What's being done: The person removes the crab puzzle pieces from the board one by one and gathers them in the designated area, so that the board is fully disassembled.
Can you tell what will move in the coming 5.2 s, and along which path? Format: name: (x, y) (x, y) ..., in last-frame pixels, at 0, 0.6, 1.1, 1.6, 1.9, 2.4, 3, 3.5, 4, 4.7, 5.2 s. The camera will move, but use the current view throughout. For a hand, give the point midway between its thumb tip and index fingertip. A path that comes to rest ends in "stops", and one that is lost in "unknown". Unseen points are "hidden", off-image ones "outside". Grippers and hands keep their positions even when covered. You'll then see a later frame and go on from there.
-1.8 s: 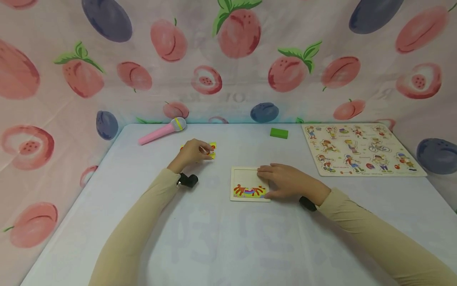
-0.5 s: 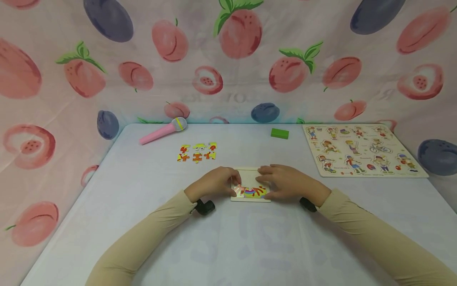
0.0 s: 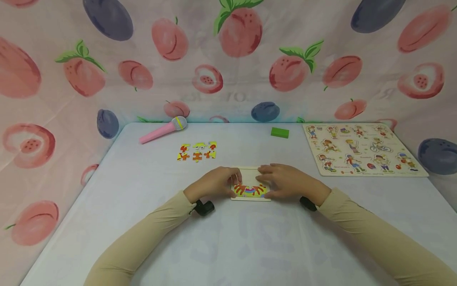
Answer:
yellow puzzle piece with red crab legs: (239, 190) (239, 190) (240, 190) (240, 190) (240, 190) (241, 189) (240, 188) (237, 182) (202, 164) (179, 166) (180, 166)
left hand: (239, 190) (238, 191) (239, 191) (239, 190) (239, 191) (240, 188) (238, 189) (235, 183) (201, 167) (178, 168) (178, 168)
right hand: (261, 187) (257, 187) (253, 186) stops

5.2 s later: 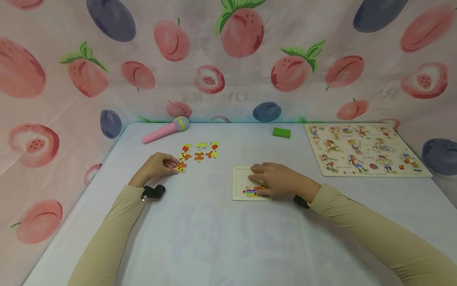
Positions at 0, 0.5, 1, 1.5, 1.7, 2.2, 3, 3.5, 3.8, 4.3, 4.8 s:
left hand: (180, 168) (186, 167) (231, 182) (247, 190) (247, 191) (248, 192) (248, 191) (244, 187) stops

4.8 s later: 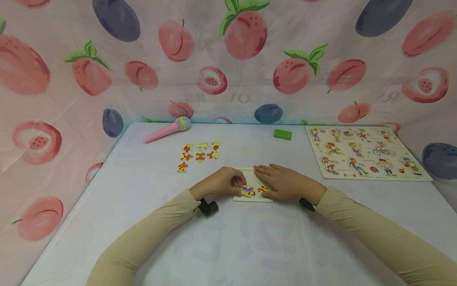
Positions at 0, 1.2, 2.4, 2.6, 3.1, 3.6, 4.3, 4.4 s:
rainbow-striped crab belly puzzle piece: (246, 191) (199, 167) stops
left hand: (244, 190) (196, 167) (201, 166) (213, 169) (246, 184) (260, 189) stops

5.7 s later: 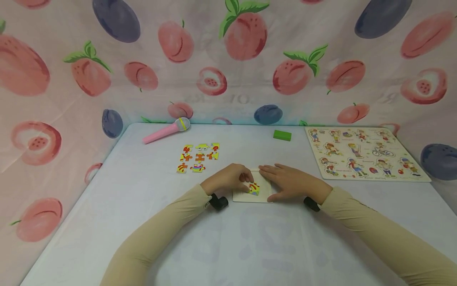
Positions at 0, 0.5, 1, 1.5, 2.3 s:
yellow puzzle piece with red crab legs: (254, 189) (254, 189) (242, 176) (215, 161) (214, 166)
left hand: (252, 187) (252, 189) (239, 177) (213, 165) (212, 168)

